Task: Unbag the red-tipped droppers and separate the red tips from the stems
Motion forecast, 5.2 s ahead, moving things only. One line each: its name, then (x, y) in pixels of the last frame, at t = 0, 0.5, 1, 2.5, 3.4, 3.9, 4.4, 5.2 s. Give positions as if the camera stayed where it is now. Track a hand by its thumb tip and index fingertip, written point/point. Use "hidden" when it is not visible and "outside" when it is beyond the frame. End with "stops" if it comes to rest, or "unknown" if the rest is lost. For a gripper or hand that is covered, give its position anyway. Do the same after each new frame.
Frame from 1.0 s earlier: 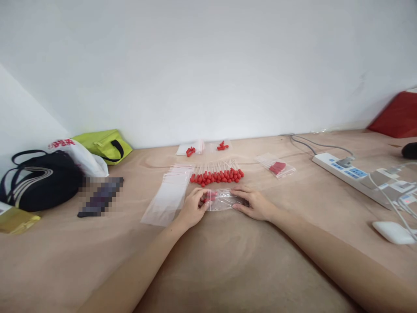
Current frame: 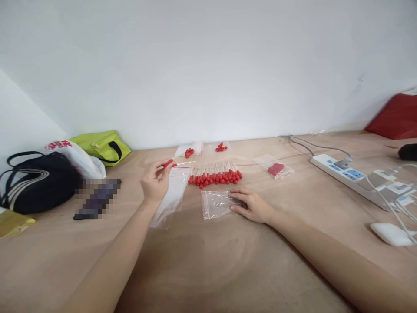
clear zip bag: (218, 204) (106, 224) stops
clear zip bag: (275, 168) (275, 168) (275, 168) (273, 167) (248, 176) (221, 213) (222, 212) (217, 215)
bunch of red-tipped droppers: (175, 164) (197, 178) (197, 177) hidden hidden hidden hidden hidden
left hand: (172, 167)/(169, 163) (197, 182)/(200, 181) (202, 179)/(200, 179) (170, 185)/(175, 184) (173, 183)/(174, 177) (225, 217)/(230, 204) (228, 221)/(232, 199) (222, 202)/(231, 200)
right hand: (233, 209)/(227, 196) (232, 209)/(227, 196) (232, 209)/(227, 196) (262, 173)/(268, 168) (260, 182)/(256, 178) (237, 206)/(236, 202) (231, 199)/(235, 201) (230, 202)/(233, 209)

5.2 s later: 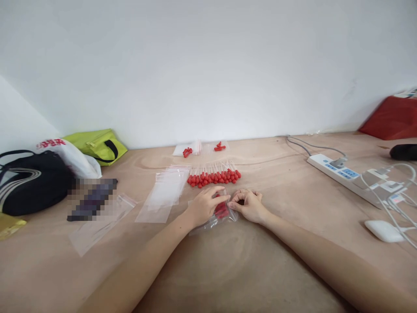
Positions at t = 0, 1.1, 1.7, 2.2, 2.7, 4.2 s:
clear zip bag: (216, 214) (213, 217) (212, 223) (211, 221) (217, 213) (217, 204)
left hand: (221, 202)/(230, 199) (223, 198)/(226, 202) (227, 206)/(223, 211) (221, 202)/(224, 206) (218, 226)/(223, 201) (218, 213)/(217, 199)
right hand: (228, 202)/(232, 208) (231, 202)/(227, 204) (234, 206)/(233, 212) (233, 204)/(232, 210) (232, 206)/(226, 206) (230, 206)/(231, 199)

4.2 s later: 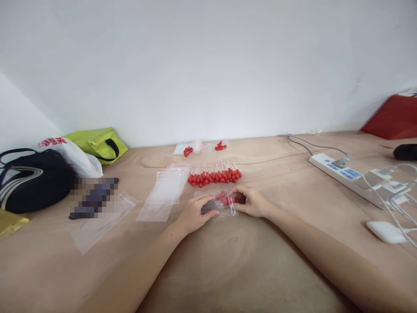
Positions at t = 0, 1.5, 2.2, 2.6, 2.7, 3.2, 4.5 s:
bunch of red-tipped droppers: (227, 200) (256, 167) (244, 172) stops
right hand: (231, 205)/(231, 198) (256, 170)/(256, 165) (244, 179)/(246, 168) (245, 179)/(248, 168) (246, 177)/(249, 168) (228, 200)/(228, 195) (228, 207)/(230, 200)

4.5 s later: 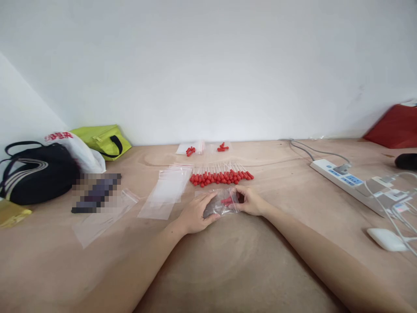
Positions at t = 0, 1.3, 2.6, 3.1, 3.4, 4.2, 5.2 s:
clear zip bag: (220, 203) (219, 200) (159, 193) (152, 201) stops
bunch of red-tipped droppers: (225, 202) (244, 173) hidden hidden hidden hidden hidden
red dropper tip: hidden hidden hidden hidden hidden (229, 193) (222, 199)
left hand: (219, 216)/(217, 193) (206, 197)/(204, 189) (170, 188)/(163, 177) (208, 212)/(211, 197) (211, 206)/(212, 195) (209, 203)/(208, 190) (214, 199)/(215, 201)
right hand: (229, 208)/(232, 201) (247, 178)/(242, 174) (250, 176)/(249, 172) (226, 213)/(219, 204) (234, 178)/(233, 177) (233, 195)/(229, 192) (223, 199)/(223, 199)

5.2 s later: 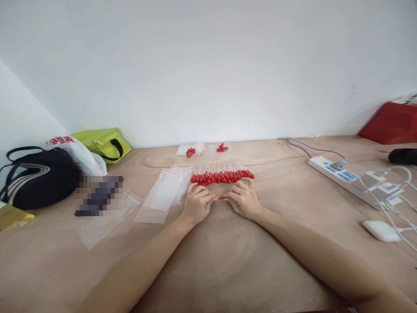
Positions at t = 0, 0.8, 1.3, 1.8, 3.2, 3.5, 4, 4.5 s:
red dropper tip: (223, 197) (230, 189) (235, 189) stops
clear dropper stem: (214, 198) (211, 189) (217, 191) (233, 190) stops
clear dropper stem: hidden hidden hidden hidden (215, 193) (217, 201) (215, 203) (210, 200)
left hand: (216, 198)/(216, 200) (205, 195)/(212, 190) (219, 201)/(221, 196) (215, 200)/(218, 194) (212, 198)/(213, 190) (215, 200)/(217, 200) (214, 202)/(215, 205) (210, 200)/(209, 203)
right hand: (225, 198)/(225, 198) (234, 192)/(228, 189) (233, 192)/(235, 192) (239, 184)/(241, 184) (231, 197)/(228, 196) (226, 203)/(224, 197) (226, 203)/(225, 202) (236, 199)/(235, 200)

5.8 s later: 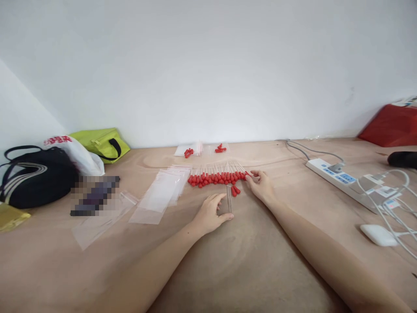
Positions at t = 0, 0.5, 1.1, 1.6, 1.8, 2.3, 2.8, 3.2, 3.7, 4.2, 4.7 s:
red dropper tip: (250, 174) (250, 174) (221, 200) (221, 205) (221, 207) (224, 207) (240, 187) (239, 188) hidden hidden hidden
clear dropper stem: (243, 168) (243, 168) (213, 202) (214, 206) (214, 208) (215, 208) (210, 191) (224, 197) stops
red-tipped dropper: hidden hidden hidden hidden hidden hidden hidden hidden hidden (215, 176) (206, 181)
left hand: (232, 217)/(229, 196) (226, 208)/(224, 196) (211, 203)/(213, 198) (212, 205)/(213, 207) (211, 205)/(212, 208) (210, 206)/(210, 209) (202, 203)/(212, 191) (223, 203)/(226, 200) (225, 198)/(224, 190) (220, 177)/(216, 180) (204, 184)/(203, 188)
right hand: (248, 177)/(250, 173) (253, 175)/(251, 173) (228, 201)/(222, 199) (223, 206)/(222, 204) (223, 208)/(222, 207) (228, 207)/(227, 207) (242, 187)/(240, 184) (239, 188)/(239, 190) (240, 186)/(238, 188) (241, 184)/(239, 188) (241, 186)/(239, 185)

